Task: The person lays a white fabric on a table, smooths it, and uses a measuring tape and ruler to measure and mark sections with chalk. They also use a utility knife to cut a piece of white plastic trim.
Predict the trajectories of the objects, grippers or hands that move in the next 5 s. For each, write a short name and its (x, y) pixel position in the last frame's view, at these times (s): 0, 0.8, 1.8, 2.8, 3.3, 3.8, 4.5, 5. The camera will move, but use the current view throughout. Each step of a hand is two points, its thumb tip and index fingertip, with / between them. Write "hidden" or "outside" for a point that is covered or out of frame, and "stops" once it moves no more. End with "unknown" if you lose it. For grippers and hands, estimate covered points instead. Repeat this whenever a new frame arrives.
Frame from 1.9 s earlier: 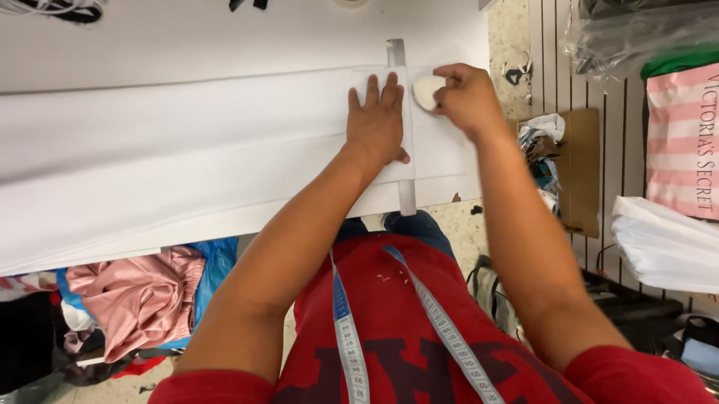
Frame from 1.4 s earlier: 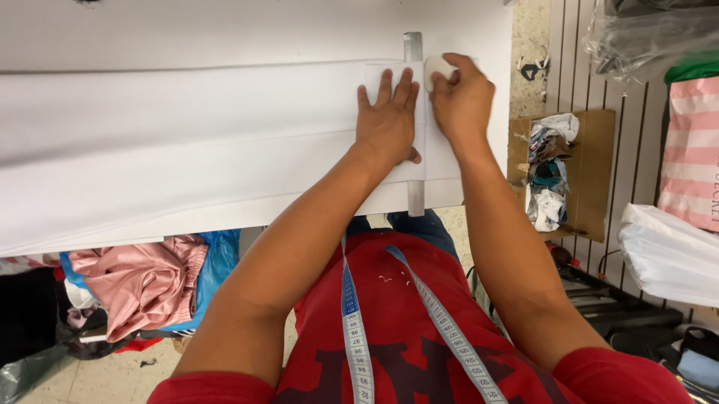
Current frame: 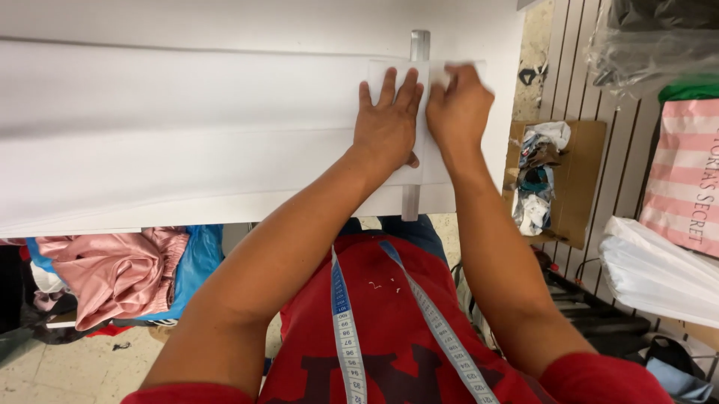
white tailor's chalk: (440, 77) (469, 103) (440, 67) (440, 171) (430, 204) (441, 63) (440, 111) (496, 180)
right hand: (443, 83)/(446, 71) (468, 111)/(486, 88) (440, 70)/(447, 54) (441, 175)/(445, 162) (431, 209)/(433, 196) (441, 69)/(445, 51) (441, 117)/(441, 101) (504, 170)/(500, 164)

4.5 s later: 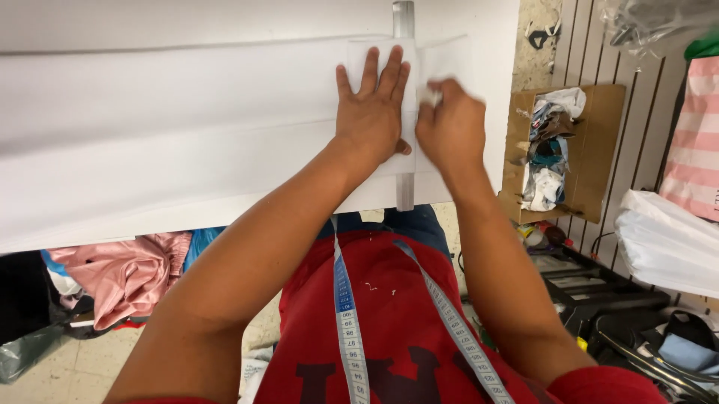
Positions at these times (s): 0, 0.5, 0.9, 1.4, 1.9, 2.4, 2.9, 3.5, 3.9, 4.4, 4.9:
white fabric trousers: (236, 123) (236, 123) (230, 147) (210, 135) (200, 140) (203, 133) stops
white tailor's chalk: (429, 97) (493, 168) hidden hidden hidden (438, 117) (438, 66) (433, 63) (438, 61) (426, 82) (437, 173)
left hand: (406, 149)/(404, 64) (408, 156)/(405, 66) (407, 156)/(403, 68) (414, 137)/(404, 79) (406, 173)/(401, 70) (391, 153)/(396, 72) (403, 150)/(402, 71) (408, 151)/(403, 64) unknown
right hand: (430, 104)/(431, 86) (501, 157)/(497, 151) (446, 123)/(466, 132) (420, 126)/(404, 111) (405, 122)/(407, 111) (436, 84)/(426, 77) (439, 71)/(455, 45) (446, 61)/(454, 36) (441, 58)/(442, 45) (422, 84)/(425, 68) (441, 171)/(443, 158)

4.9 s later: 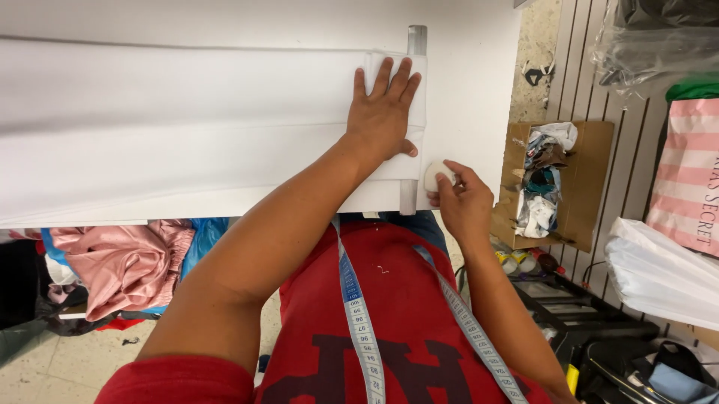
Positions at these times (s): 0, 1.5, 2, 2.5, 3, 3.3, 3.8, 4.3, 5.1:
white fabric trousers: (227, 123) (227, 123) (227, 123) (239, 137) (223, 138) (223, 138) (185, 145) (193, 146) (280, 189)
white tailor's chalk: (438, 177) (430, 166) (518, 199) (565, 181) (560, 164) (509, 168) hidden hidden (478, 12)
metal ruler: (412, 120) (412, 120) (412, 120) (412, 120) (371, 102) (321, 53) (333, 48) stops
left hand: (415, 154)/(415, 75) (415, 155)/(415, 75) (411, 138)/(376, 74) (462, 156)/(455, 103) (387, 101)/(369, 100) (358, 73)/(309, 48) (394, 179)/(393, 175) (395, 182)/(395, 181) (438, 239)/(438, 231)
right hand: (442, 175)/(444, 164) (428, 170)/(430, 155) (520, 199)/(528, 187) (567, 182)/(578, 170) (550, 143)/(551, 142) (495, 153)/(496, 143) (456, 180)/(450, 170) (463, 186)/(456, 179) (468, 111)/(471, 65)

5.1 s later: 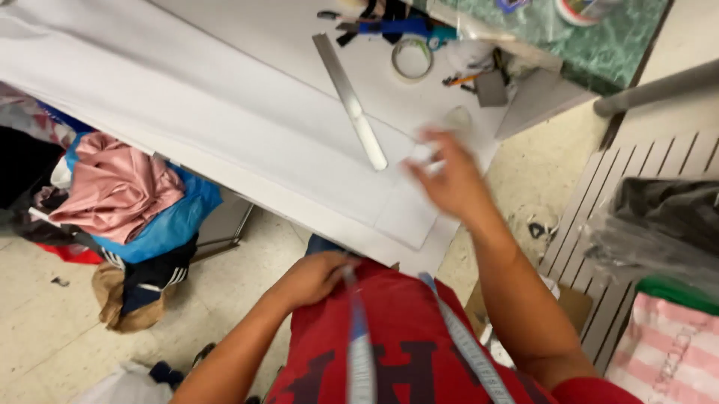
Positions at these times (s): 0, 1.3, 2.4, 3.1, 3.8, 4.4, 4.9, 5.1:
white tailor's chalk: (457, 119) (457, 119) (457, 119) (430, 167) (404, 212) (411, 213) (452, 201) (458, 201)
blue and white measuring tape: (461, 333) (466, 283) (445, 290) (437, 276) (428, 281) (417, 285) (421, 280) (422, 282)
left hand: (351, 268)/(357, 266) (386, 241)/(396, 228) (399, 261)/(397, 231) stops
right hand: (409, 165)/(423, 133) (425, 214)/(427, 211) (415, 243)/(419, 230) (437, 117)/(456, 101) (396, 210)/(404, 204) (403, 207)/(412, 204) (451, 197)/(451, 185) (415, 238)/(426, 229)

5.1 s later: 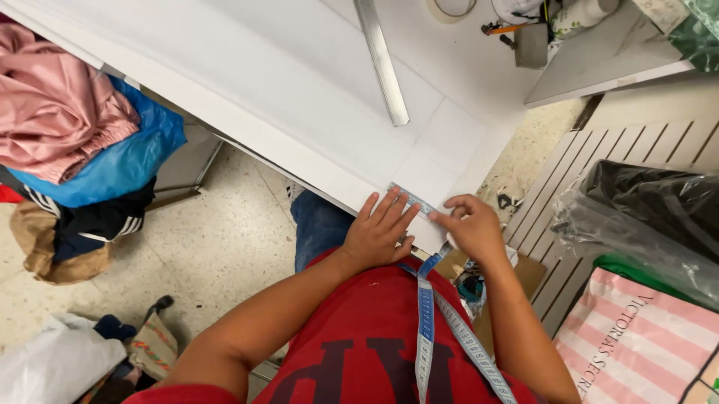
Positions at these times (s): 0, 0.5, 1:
white tailor's chalk: (486, 180) (503, 181) (499, 170)
blue and white measuring tape: (433, 260) (466, 219) (468, 211)
left hand: (413, 236)/(419, 207) (458, 193)/(464, 154) (462, 181)/(454, 138)
right hand: (435, 216)/(446, 207) (468, 162)/(476, 172) (466, 153)/(474, 164)

